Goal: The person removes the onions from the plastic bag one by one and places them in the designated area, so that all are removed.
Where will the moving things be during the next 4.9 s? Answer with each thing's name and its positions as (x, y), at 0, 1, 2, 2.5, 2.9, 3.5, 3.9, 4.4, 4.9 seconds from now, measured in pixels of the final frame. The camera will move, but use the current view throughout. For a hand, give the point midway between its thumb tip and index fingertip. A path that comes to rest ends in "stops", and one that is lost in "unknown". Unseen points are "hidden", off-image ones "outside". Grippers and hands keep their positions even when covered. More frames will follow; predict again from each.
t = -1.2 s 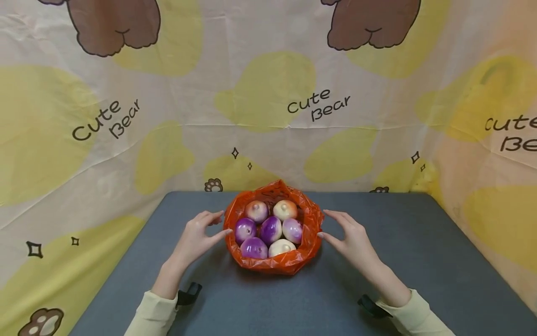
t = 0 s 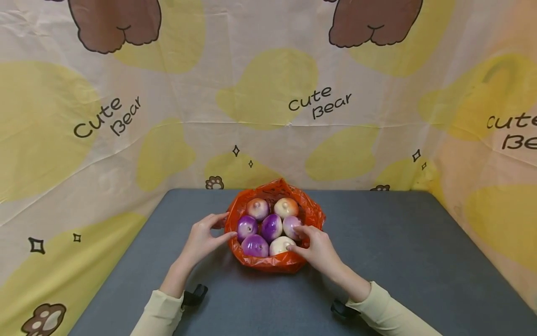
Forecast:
white onion with a purple tinge: (282, 246) (283, 248) (282, 249) (283, 249) (284, 250) (285, 248) (287, 245) (293, 240) (303, 234)
right hand: (287, 240) (283, 249) (282, 251) (282, 251) (282, 252) (283, 248) (284, 245) (290, 241) (300, 235)

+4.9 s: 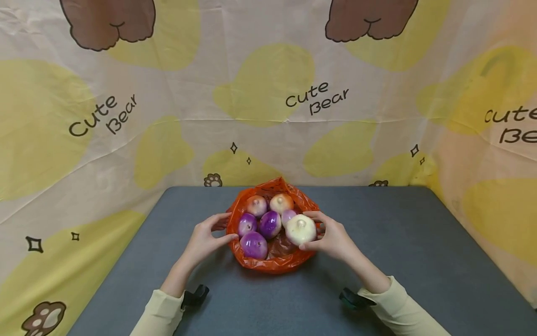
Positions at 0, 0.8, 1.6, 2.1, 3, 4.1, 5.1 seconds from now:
white onion with a purple tinge: (300, 231) (320, 221) (349, 217) stops
right hand: (298, 232) (319, 221) (348, 216) stops

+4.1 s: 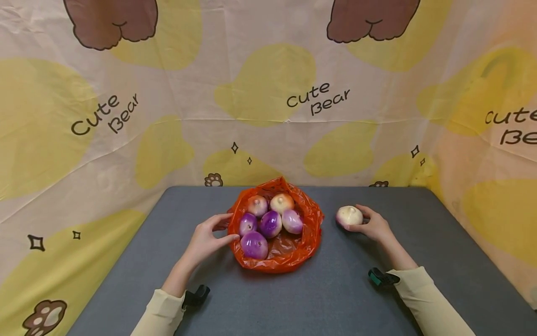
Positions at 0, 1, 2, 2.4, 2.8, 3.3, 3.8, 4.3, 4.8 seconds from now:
right hand: (349, 216) (351, 218) (359, 210) (348, 210) (327, 211) (305, 216) (280, 224) (263, 234) (258, 244)

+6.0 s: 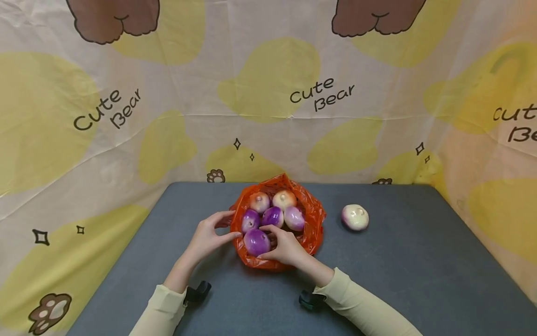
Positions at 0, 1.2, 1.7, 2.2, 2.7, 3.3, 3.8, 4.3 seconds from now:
large purple onion: (257, 243) (264, 238) (271, 235) (285, 230) (300, 223) (320, 216) (336, 211) (353, 209)
right hand: (256, 243) (262, 238) (269, 235) (283, 230) (298, 224) (319, 215) (336, 210) (353, 207)

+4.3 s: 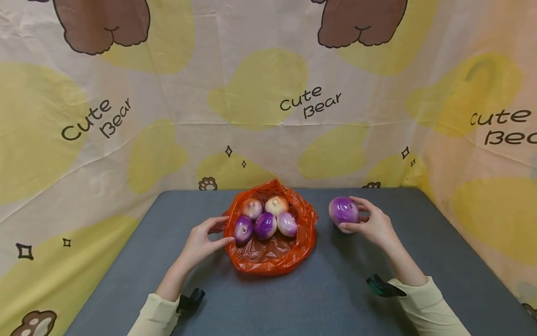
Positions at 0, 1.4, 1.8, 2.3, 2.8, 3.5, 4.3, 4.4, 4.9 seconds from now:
large purple onion: (343, 212) (375, 215) (379, 218) (377, 221) stops
right hand: (343, 210) (374, 214) (377, 218) (376, 221) (376, 221) (376, 223) (378, 223) (378, 223) (383, 220)

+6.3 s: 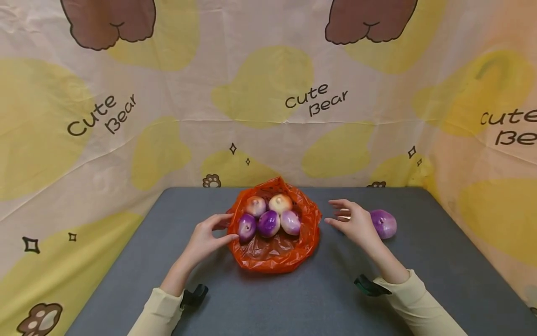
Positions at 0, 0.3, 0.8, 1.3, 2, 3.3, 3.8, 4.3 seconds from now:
right hand: (324, 212) (307, 213) (296, 216) (298, 218) (296, 219) (292, 225) stops

